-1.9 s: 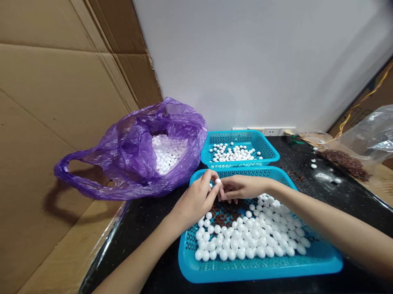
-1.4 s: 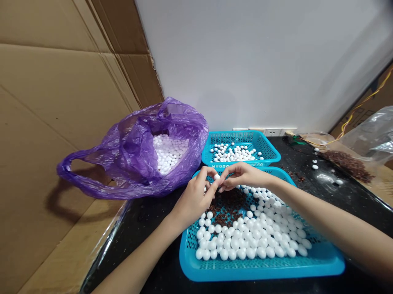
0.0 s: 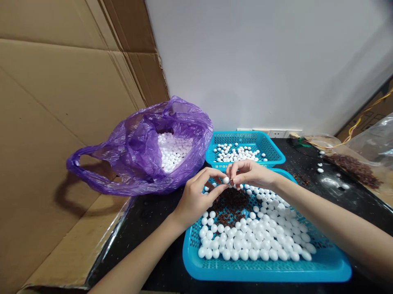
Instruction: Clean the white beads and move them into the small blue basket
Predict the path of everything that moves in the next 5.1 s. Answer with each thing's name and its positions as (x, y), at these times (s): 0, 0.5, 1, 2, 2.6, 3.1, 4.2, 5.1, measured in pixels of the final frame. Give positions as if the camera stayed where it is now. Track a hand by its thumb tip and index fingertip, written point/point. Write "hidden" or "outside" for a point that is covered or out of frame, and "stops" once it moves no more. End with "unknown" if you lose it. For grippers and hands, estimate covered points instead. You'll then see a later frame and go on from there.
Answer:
white bead: (226, 180) (226, 181) (226, 182) (226, 183) (226, 179) (227, 181) (223, 178) (220, 173)
left hand: (226, 186)/(226, 180) (225, 187)/(225, 184) (224, 186)/(225, 184) (226, 187)/(225, 186) (225, 186)/(227, 178) (226, 186)/(227, 182) (223, 182)/(225, 178) (219, 176)/(221, 173)
right hand: (234, 182)/(233, 180) (232, 182)/(232, 182) (230, 183)/(230, 180) (228, 184)/(230, 178) (232, 179)/(226, 179) (229, 181)/(225, 182) (226, 177)/(222, 180) (228, 178)/(220, 171)

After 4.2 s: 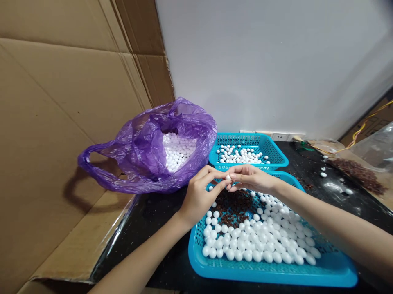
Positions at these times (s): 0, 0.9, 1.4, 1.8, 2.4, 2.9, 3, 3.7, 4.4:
left hand: (227, 182)/(230, 178) (224, 176)/(225, 173) (224, 177)/(224, 172) (226, 179)/(226, 172) (227, 184)/(229, 179) (231, 188)/(233, 185) (231, 189)/(233, 186) (226, 178)/(226, 174) (225, 175)/(224, 174)
right hand: (230, 177)/(226, 180) (232, 178)/(225, 171) (233, 177)/(222, 174) (232, 176)/(231, 174) (232, 180)/(233, 180) (235, 183)/(241, 172) (236, 183)/(242, 173) (233, 180)/(232, 171) (229, 178)/(225, 175)

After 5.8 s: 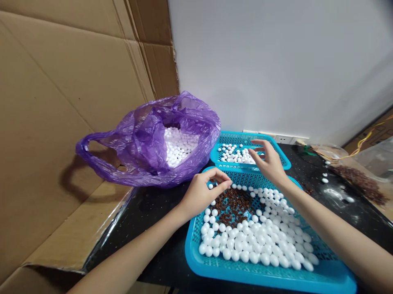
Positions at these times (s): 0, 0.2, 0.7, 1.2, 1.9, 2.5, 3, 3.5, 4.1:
white bead: hidden hidden hidden hidden hidden hidden (227, 232) (232, 213) (232, 178)
left hand: (230, 182)/(229, 183) (232, 193)/(230, 196) (223, 212)/(221, 213) (220, 204)/(226, 207) (226, 200)/(230, 203) (234, 214)/(234, 218) (230, 237)/(233, 234) (231, 215)/(227, 219) (234, 182)/(237, 178)
right hand: (250, 149)/(250, 143) (234, 176)/(236, 179) (246, 223)/(244, 218) (242, 216)/(238, 209) (244, 212)/(242, 211) (243, 202)/(240, 202) (237, 203)/(229, 199) (237, 196)/(231, 196) (243, 183)/(243, 179)

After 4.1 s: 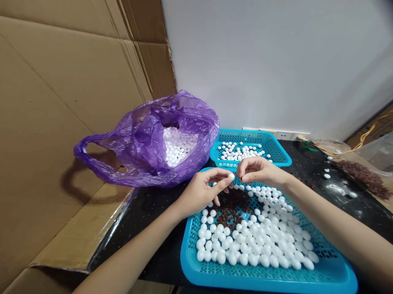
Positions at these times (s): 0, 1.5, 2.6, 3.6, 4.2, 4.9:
white bead: (232, 176) (233, 183) (231, 185) (234, 182) hidden hidden
left hand: (233, 181)/(236, 176) (234, 186)/(235, 186) (234, 186)/(234, 190) (235, 186)/(234, 192) (237, 191)/(234, 199) (223, 207)/(223, 209)
right hand: (243, 181)/(242, 177) (238, 184)/(238, 180) (234, 184)/(234, 176) (236, 189)/(232, 183) (244, 149)/(242, 147) (234, 205)/(232, 206)

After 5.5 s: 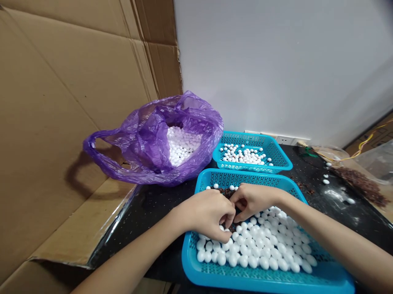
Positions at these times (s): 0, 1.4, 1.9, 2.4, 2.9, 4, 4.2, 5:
white bead: (227, 232) (233, 199) (236, 194) (235, 186) (235, 185) (235, 186) (235, 185) (233, 181)
left hand: (227, 234)/(225, 230) (235, 204)/(235, 199) (238, 203)/(237, 188) (236, 193)/(235, 183) (235, 193)/(235, 183) (236, 189)/(235, 184) (236, 189)/(236, 184) (235, 186)/(235, 180)
right hand: (237, 225)/(233, 220) (235, 186)/(232, 183) (248, 194)/(246, 188) (245, 193)/(243, 187) (243, 190)/(244, 186) (239, 188)/(242, 181) (240, 188)/(241, 179) (237, 185)/(239, 177)

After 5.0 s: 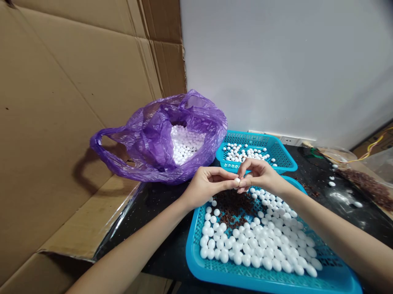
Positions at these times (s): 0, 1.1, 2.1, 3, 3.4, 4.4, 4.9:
left hand: (239, 185)/(239, 180) (239, 182)/(239, 178) (237, 180)/(239, 176) (235, 177)/(233, 167) (231, 178)/(234, 180) (225, 208)/(223, 216) (222, 217)/(222, 223)
right hand: (240, 184)/(243, 177) (242, 178)/(243, 177) (241, 177)/(243, 169) (248, 153)/(250, 151) (238, 169)/(240, 168) (240, 215)/(234, 213) (239, 213)/(235, 213)

